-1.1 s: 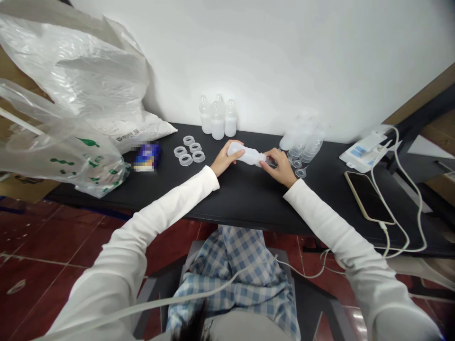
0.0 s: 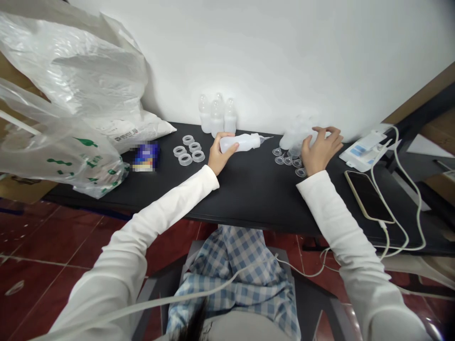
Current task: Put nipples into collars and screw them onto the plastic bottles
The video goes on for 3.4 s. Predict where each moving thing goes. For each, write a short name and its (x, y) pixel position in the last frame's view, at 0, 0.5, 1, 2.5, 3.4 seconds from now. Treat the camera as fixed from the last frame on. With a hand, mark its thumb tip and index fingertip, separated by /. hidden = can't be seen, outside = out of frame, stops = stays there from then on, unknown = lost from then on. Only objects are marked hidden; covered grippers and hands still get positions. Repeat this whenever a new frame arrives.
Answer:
translucent plastic baby bottle with collar and nipple: (240, 143) (241, 146) (243, 149) (256, 159) (218, 126)
clear plastic bottle cap: (316, 139) (320, 135) (273, 151) (279, 159) (219, 104)
left hand: (239, 144)/(233, 138) (237, 139)/(233, 141) (241, 142)/(237, 144) (256, 167)/(251, 151) (223, 136)/(215, 124)
right hand: (305, 133)/(309, 129) (309, 134)/(316, 127) (274, 153)/(277, 146) (278, 150)/(272, 154) (272, 152)/(271, 149)

